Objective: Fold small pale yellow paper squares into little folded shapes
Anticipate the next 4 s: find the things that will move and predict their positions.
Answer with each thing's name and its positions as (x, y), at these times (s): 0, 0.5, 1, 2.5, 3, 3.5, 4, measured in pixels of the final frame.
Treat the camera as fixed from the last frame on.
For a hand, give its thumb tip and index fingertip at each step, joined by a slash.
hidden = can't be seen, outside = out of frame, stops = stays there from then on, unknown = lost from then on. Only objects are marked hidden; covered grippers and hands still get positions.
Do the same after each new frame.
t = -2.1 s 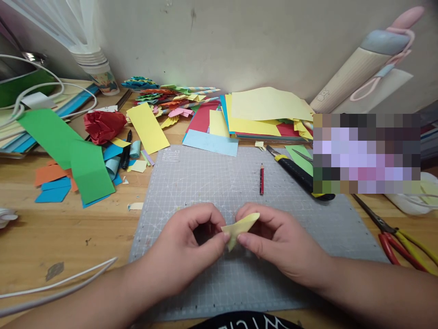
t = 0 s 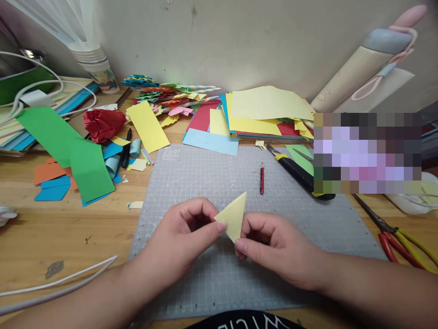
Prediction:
small pale yellow folded paper: (233, 216) (230, 232) (232, 245) (238, 246) (227, 210) (243, 235) (238, 225)
left hand: (227, 223)/(217, 230) (232, 243)/(232, 252) (230, 241)/(232, 247) (232, 241)/(226, 254) (217, 208)/(212, 218) (232, 242)/(246, 248) (235, 239)/(239, 243)
right hand: (236, 245)/(246, 252) (241, 229)/(240, 220) (240, 245)/(245, 254) (251, 241)/(258, 252) (247, 215)/(251, 220) (240, 229)/(241, 243) (236, 222)/(244, 238)

